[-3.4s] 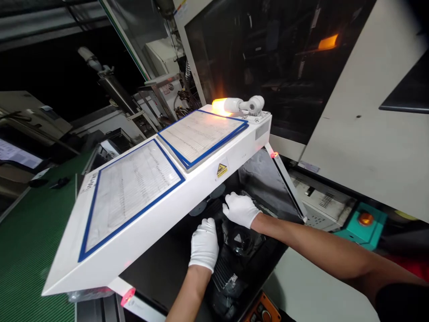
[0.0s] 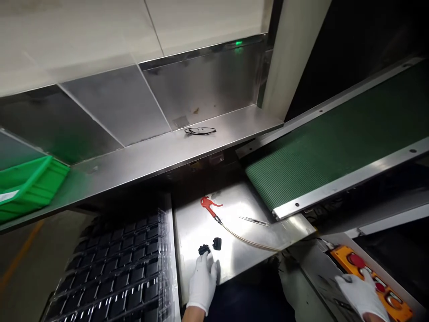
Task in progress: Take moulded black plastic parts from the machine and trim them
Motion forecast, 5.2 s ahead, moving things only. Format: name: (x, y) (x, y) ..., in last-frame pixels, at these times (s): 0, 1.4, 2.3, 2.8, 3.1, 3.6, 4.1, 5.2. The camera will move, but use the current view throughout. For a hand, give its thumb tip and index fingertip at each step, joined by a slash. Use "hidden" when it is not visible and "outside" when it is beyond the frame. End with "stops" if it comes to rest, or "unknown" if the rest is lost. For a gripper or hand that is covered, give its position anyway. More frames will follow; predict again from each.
black moulded plastic housing: (217, 243) (177, 257) (192, 256) (195, 251) (195, 259) (219, 276) (231, 278) hidden
slim metal trimming knife: (255, 221) (248, 225) stops
left hand: (214, 262)/(210, 253) (172, 242)/(188, 242) (185, 243)/(201, 234) (190, 241)/(204, 232) (190, 240)/(210, 246) (202, 245)/(230, 281) (222, 245)/(244, 283) (232, 245)/(225, 243)
right hand: (340, 274)/(344, 277) (253, 228)/(252, 227) (252, 229)/(253, 229) (252, 228)/(252, 228) (229, 214)/(228, 214) (215, 271)/(220, 266) (237, 261)/(229, 279) (252, 236)/(250, 241)

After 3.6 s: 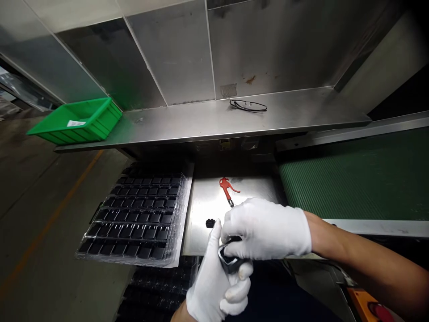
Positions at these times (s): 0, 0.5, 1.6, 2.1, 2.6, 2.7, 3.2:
black moulded plastic housing: (230, 257) (242, 265) hidden (228, 224) (228, 224) (228, 224) hidden
black moulded plastic housing: (210, 223) (210, 223) (210, 223) (210, 223) (210, 223) (212, 217) (230, 219)
left hand: (218, 220)/(238, 265) (238, 229)/(252, 274) (239, 230)/(233, 225) (220, 223)/(216, 218) (217, 218)/(215, 218) (217, 216)/(215, 212) (223, 221)/(224, 209)
right hand: (225, 249)/(232, 247) (250, 251)/(239, 263) (266, 232)/(262, 235) (272, 237)/(266, 236) (262, 238)/(261, 241) (257, 231)/(252, 229) (255, 233)/(248, 221)

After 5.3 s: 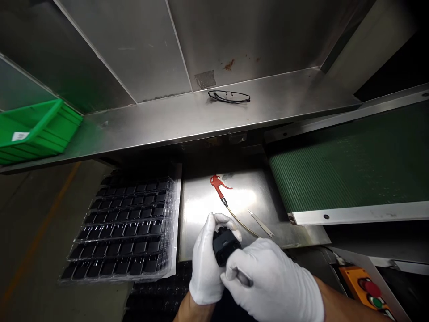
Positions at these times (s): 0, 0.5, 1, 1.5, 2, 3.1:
black moulded plastic housing: (226, 246) (214, 230) (225, 229) (219, 230) (214, 235) (163, 261)
left hand: (213, 214)/(225, 222) (212, 218)/(215, 214) (224, 231)/(218, 217) (230, 231)/(225, 220) (215, 229)/(222, 222) (144, 261)/(169, 242)
right hand: (235, 265)/(236, 276) (263, 219)/(263, 224) (254, 219)/(256, 217) (257, 220)/(258, 220) unknown

